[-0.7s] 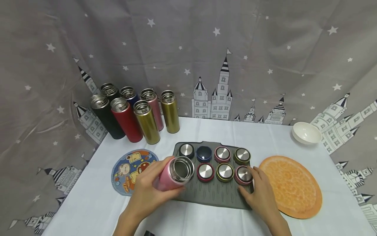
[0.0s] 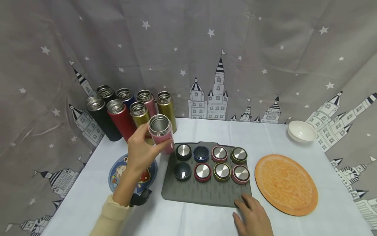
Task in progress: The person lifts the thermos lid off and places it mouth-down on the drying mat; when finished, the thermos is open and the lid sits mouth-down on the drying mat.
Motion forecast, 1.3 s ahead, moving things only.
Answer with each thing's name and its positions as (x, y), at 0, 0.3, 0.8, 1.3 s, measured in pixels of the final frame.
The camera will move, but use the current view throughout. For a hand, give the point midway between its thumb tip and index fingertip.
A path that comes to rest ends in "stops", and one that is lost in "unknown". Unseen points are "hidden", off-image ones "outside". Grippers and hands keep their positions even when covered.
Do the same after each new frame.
pink thermos body: (163, 134) (163, 130) (167, 126) (166, 124)
left hand: (157, 131) (157, 126) (160, 121) (158, 118)
right hand: (227, 206) (230, 204) (232, 201) (232, 200)

